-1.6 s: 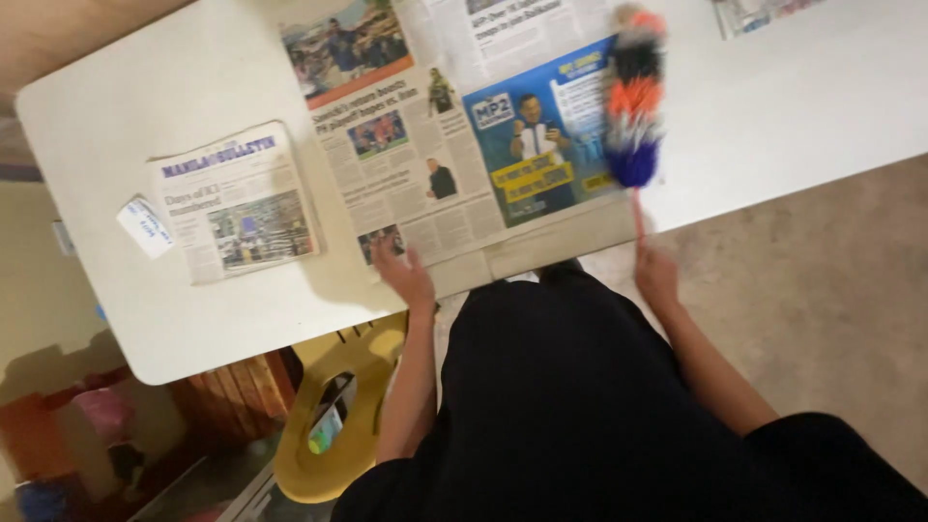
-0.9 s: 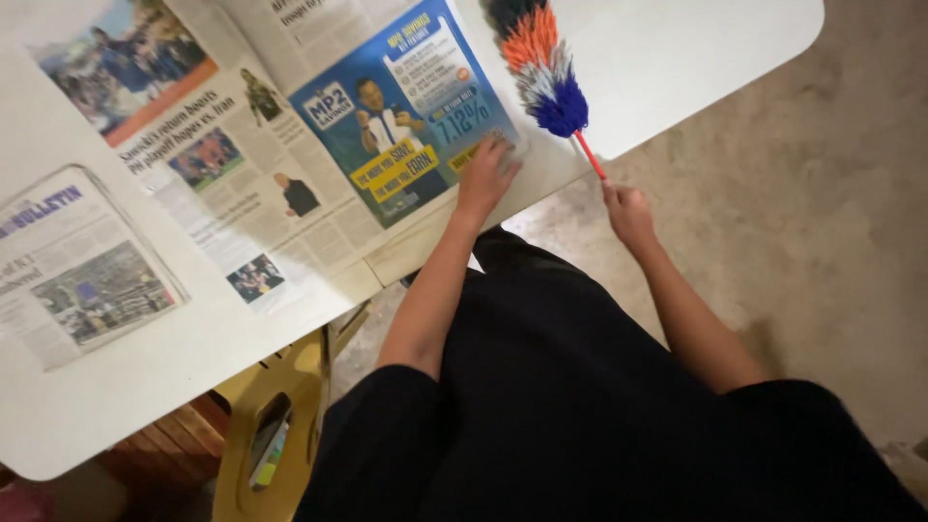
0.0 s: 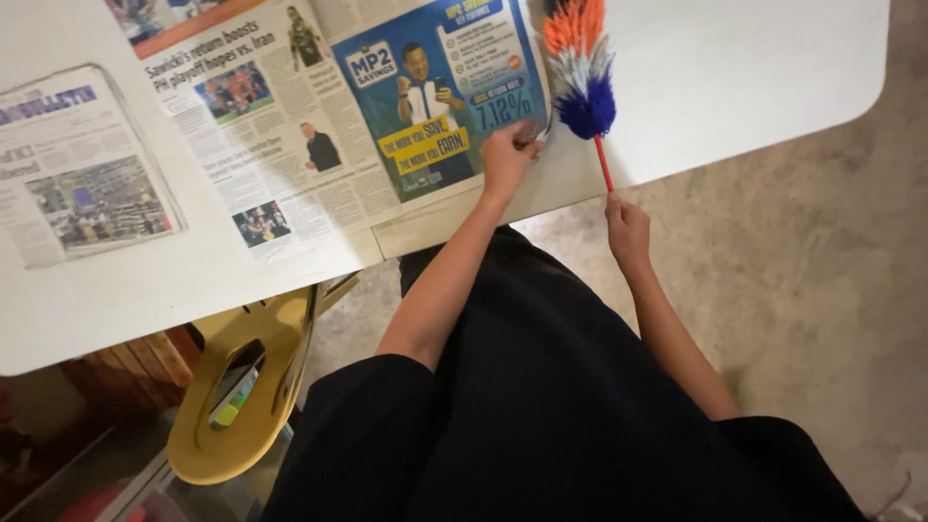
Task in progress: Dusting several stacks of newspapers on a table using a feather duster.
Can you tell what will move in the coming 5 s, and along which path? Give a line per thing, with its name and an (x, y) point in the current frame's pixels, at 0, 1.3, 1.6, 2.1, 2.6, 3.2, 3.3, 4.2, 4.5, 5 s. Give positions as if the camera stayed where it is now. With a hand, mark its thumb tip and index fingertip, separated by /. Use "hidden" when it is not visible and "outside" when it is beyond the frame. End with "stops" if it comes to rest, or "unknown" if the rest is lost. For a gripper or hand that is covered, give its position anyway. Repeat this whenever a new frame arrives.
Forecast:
multicolored feather duster: (583, 75) (504, 84) (511, 75) (328, 212) (349, 18) outside outside (587, 54) (584, 66) (581, 77)
open broadsheet newspaper: (334, 61) (390, 24) (369, 45) (359, 61) (337, 53) (318, 39) (322, 41) (319, 57) stops
left hand: (542, 141)/(534, 124) (280, 191)/(273, 206) (248, 234)/(247, 235) (272, 240)/(271, 245) (267, 244)/(267, 248) (265, 247)/(264, 255) (261, 246)/(263, 251) (278, 196)/(267, 197) (499, 162)/(493, 148) (523, 150)/(525, 137)
right hand: (612, 193)/(614, 220) (568, 191)/(577, 203) (552, 195)/(558, 204) (438, 240)/(450, 237) (411, 145)/(420, 148) (414, 67)/(430, 79) (449, 58)/(448, 76) (608, 182)/(602, 196) (606, 183)/(603, 200) (603, 193)/(599, 214)

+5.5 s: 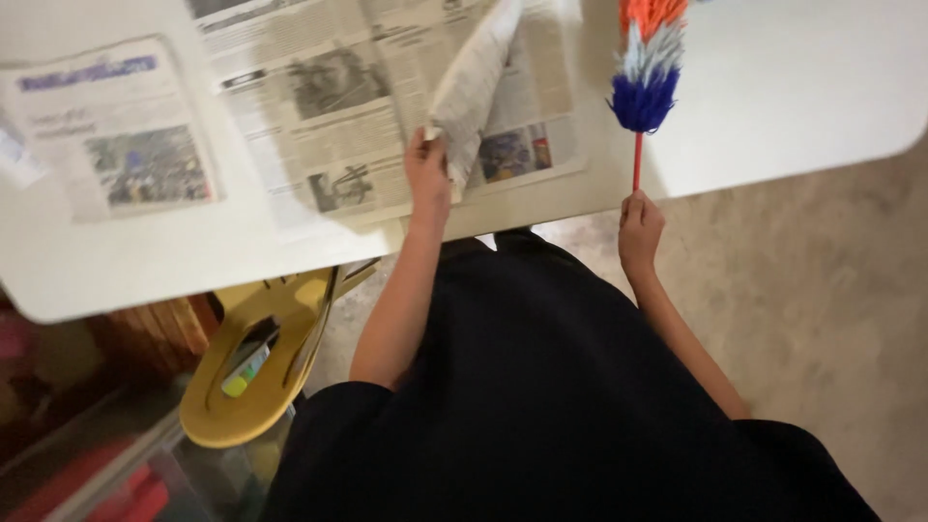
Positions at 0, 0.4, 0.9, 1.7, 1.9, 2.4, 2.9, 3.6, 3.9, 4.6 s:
multicolored feather duster: (648, 55) (478, 69) (464, 73) (365, 5) (291, 19) outside (419, 98) (652, 66) (649, 66) (629, 72)
open broadsheet newspaper: (384, 61) (400, 60) (393, 53) (392, 44) (380, 39) (382, 46) (375, 49) (383, 35) (383, 35) (399, 38)
left hand: (444, 138)/(436, 123) (294, 214)/(291, 201) (264, 215)/(268, 214) (279, 225)/(274, 225) (280, 224)/(275, 224) (275, 227)/(270, 226) (260, 237)/(256, 238) (493, 166)/(489, 155) (565, 175)/(570, 150) (567, 148)/(570, 140)
right hand: (636, 191)/(623, 216) (545, 173)/(541, 187) (517, 183)/(519, 195) (415, 115)/(423, 126) (387, 91)/(397, 93) (399, 48)/(405, 57) (498, 173)/(502, 173) (642, 184)/(640, 198) (644, 184)/(642, 201) (642, 185)/(639, 206)

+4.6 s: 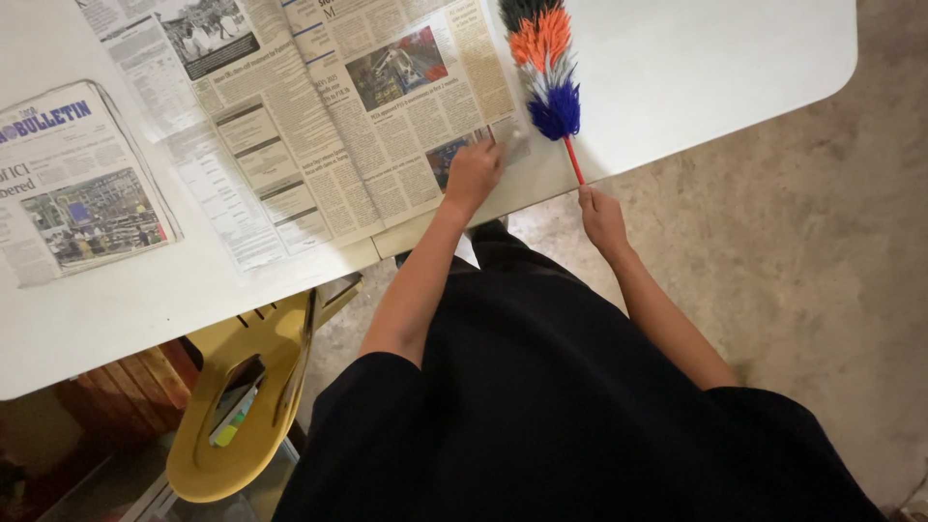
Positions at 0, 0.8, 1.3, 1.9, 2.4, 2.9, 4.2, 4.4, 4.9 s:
multicolored feather duster: (548, 75) (524, 32) (549, 11) (479, 77) (350, 118) (230, 74) (523, 31) (503, 53) (419, 38)
open broadsheet newspaper: (310, 75) (315, 79) (328, 80) (333, 71) (344, 75) (336, 70) (324, 84) (320, 83) (345, 51)
left hand: (502, 160)/(503, 152) (501, 143)/(483, 158) (339, 160)/(344, 156) (238, 275)/(238, 278) (253, 277)/(258, 278) (261, 273)/(266, 275) (366, 206)/(352, 168) (407, 221)/(393, 164) (397, 202)/(410, 150)
right hand: (582, 185)/(585, 206) (570, 149)/(569, 176) (569, 151)/(564, 180) (523, 184)/(525, 203) (432, 209)/(441, 214) (339, 141)/(357, 146) (514, 146)/(517, 169) (530, 163)/(530, 188) (492, 133)/(499, 154)

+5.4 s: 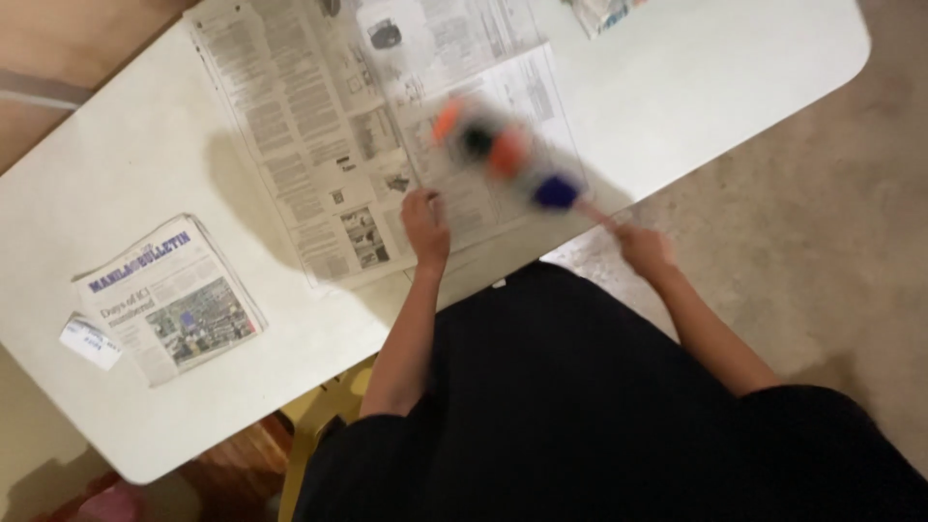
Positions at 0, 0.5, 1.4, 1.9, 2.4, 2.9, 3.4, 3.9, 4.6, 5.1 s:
multicolored feather duster: (528, 170) (558, 125) (576, 74) (538, 78) (526, 98) (549, 87) (423, 186) (383, 140) (397, 50) (511, 41)
open broadsheet newspaper: (394, 110) (394, 110) (389, 128) (441, 104) (430, 112) (444, 103) (439, 101) (441, 104) (436, 104) (421, 115)
left hand: (438, 196)/(435, 193) (528, 221)/(533, 200) (504, 191)/(503, 189) (382, 236)/(379, 217) (340, 269)/(351, 258) (359, 269)/(358, 274) (350, 272)/(355, 275) (356, 274)/(359, 277) (349, 282)/(351, 289) (344, 280)/(313, 263)
right hand: (611, 238)/(604, 234) (611, 215)/(616, 231) (624, 186)/(625, 217) (588, 189)/(583, 182) (569, 194)/(570, 204) (566, 207)/(567, 216) (509, 240)/(508, 240) (478, 190)/(470, 187) (482, 125)/(497, 135) (550, 149)/(556, 170)

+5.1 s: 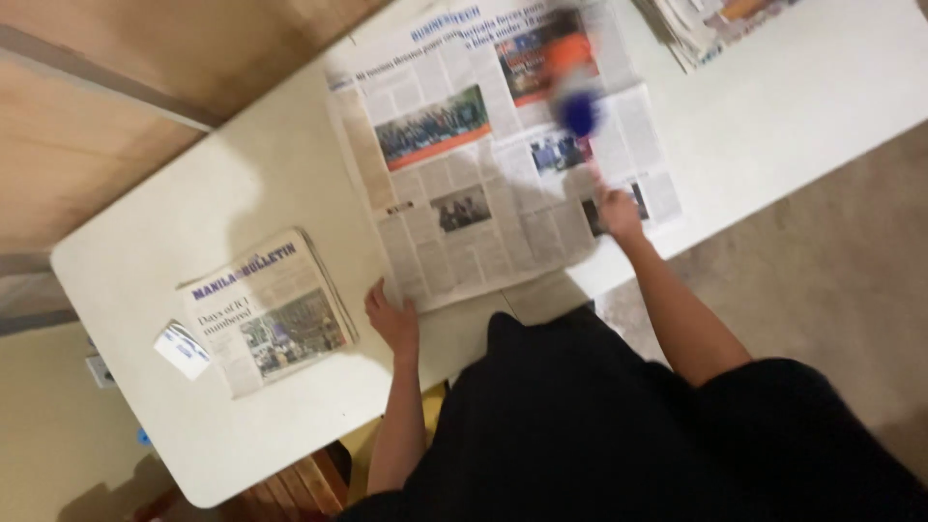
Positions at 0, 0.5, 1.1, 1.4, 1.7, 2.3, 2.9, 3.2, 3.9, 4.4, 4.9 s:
multicolored feather duster: (574, 87) (561, 240) (632, 163) (625, 155) (592, 91) (582, 109) (596, 140) (594, 138) (639, 106) (643, 141) (621, 149)
open broadsheet newspaper: (496, 142) (496, 142) (498, 164) (500, 163) (503, 160) (487, 165) (487, 165) (490, 167) (502, 170) (510, 157) (514, 157)
left hand: (408, 302)/(382, 284) (543, 268)/(547, 257) (611, 258)/(605, 251) (613, 251)/(610, 250) (618, 260)/(614, 247) (624, 242)/(623, 237) (621, 243)/(619, 238) (636, 252)/(628, 235) (610, 221)/(614, 208) (460, 249)/(468, 254) (425, 307)/(426, 314)
right hand: (609, 185)/(613, 206) (651, 287)/(656, 296) (698, 246)/(701, 269) (698, 232)/(704, 258) (674, 177)/(674, 184) (668, 170)/(673, 172) (655, 232)/(673, 222) (656, 228)/(669, 228) (674, 207)/(676, 224) (680, 244)/(671, 259) (640, 253)/(638, 260)

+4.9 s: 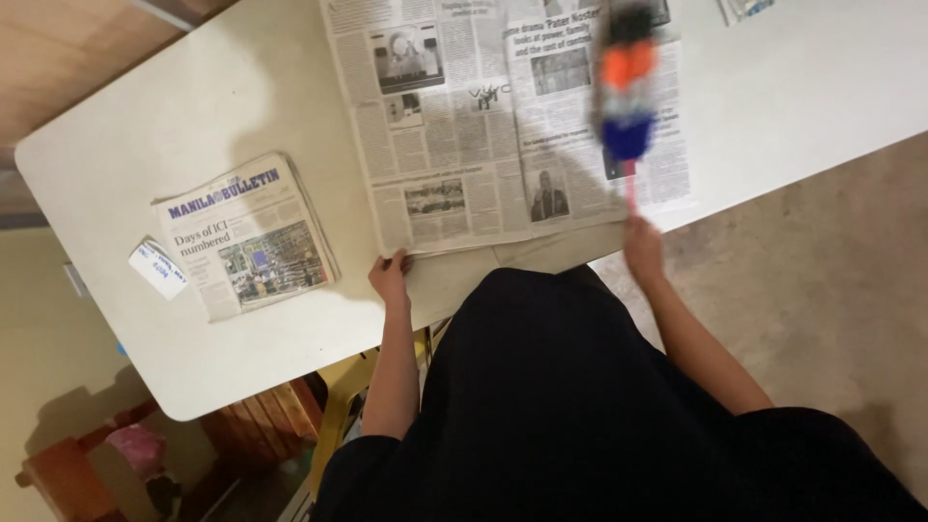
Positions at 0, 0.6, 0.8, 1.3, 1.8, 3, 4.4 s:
multicolored feather duster: (628, 101) (444, 204) (503, 53) (422, 79) outside (774, 156) (591, 79)
open broadsheet newspaper: (512, 96) (523, 80) (523, 82) (520, 69) (508, 84) (504, 111) (451, 139)
left hand: (399, 248)/(400, 256) (402, 244)/(409, 250) (401, 246)/(409, 247) (404, 243)/(412, 254) (399, 257)/(395, 275) (606, 228)/(604, 209) (460, 251)/(459, 236)
right hand: (629, 218)/(625, 225) (543, 231)/(555, 238) (538, 156)/(542, 167) (519, 111)/(534, 123) (624, 99)/(627, 122) (762, 262)/(754, 284) (618, 201)/(613, 222)

